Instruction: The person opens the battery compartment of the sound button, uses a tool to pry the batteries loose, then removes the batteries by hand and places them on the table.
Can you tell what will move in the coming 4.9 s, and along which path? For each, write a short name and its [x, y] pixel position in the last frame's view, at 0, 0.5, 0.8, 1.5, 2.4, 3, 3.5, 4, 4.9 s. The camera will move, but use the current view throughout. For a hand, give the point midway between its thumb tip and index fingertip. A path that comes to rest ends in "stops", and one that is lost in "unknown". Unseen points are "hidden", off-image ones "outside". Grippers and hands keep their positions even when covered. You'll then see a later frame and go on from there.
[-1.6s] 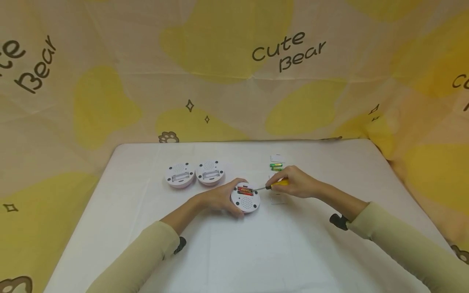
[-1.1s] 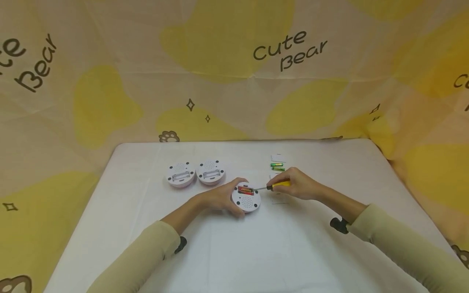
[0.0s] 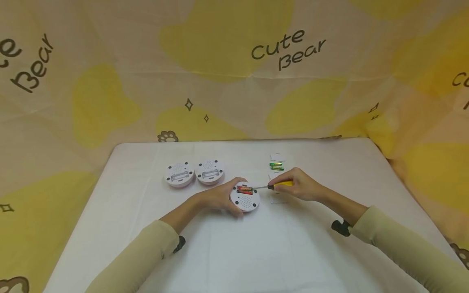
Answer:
yellow-handled screwdriver: [276, 186] [278, 185] [282, 184] [289, 180] [288, 184] [283, 194] [283, 195] [280, 193] [278, 193]
right hand: [270, 189] [271, 189] [274, 187] [281, 184] [281, 187] [276, 195] [275, 198] [273, 196] [271, 196]

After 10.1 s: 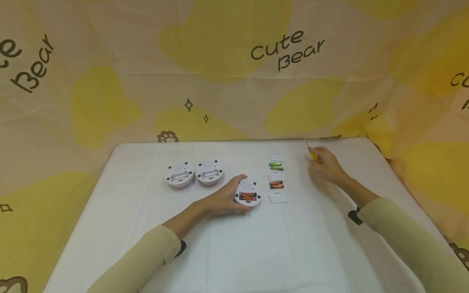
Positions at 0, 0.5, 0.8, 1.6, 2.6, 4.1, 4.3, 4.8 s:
yellow-handled screwdriver: [312, 153] [310, 162] [307, 163] [312, 165] stops
red battery: [248, 195] [248, 195] [248, 195] [248, 195] [248, 195] [277, 206] [277, 207] hidden
right hand: [308, 154] [304, 163] [303, 166] [271, 172] [250, 193] [278, 204] [277, 206] [259, 195]

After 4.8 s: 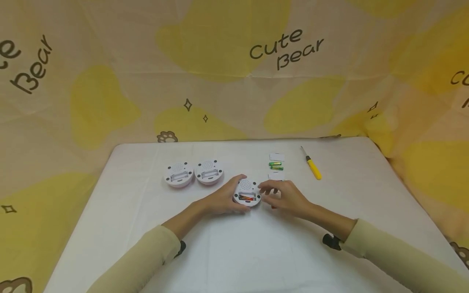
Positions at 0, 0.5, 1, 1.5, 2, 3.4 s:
red battery: [247, 199] [246, 198] [245, 198] [254, 192] [275, 200] [279, 212]
right hand: [258, 195] [242, 196] [241, 198] [251, 194] [271, 198] [279, 206]

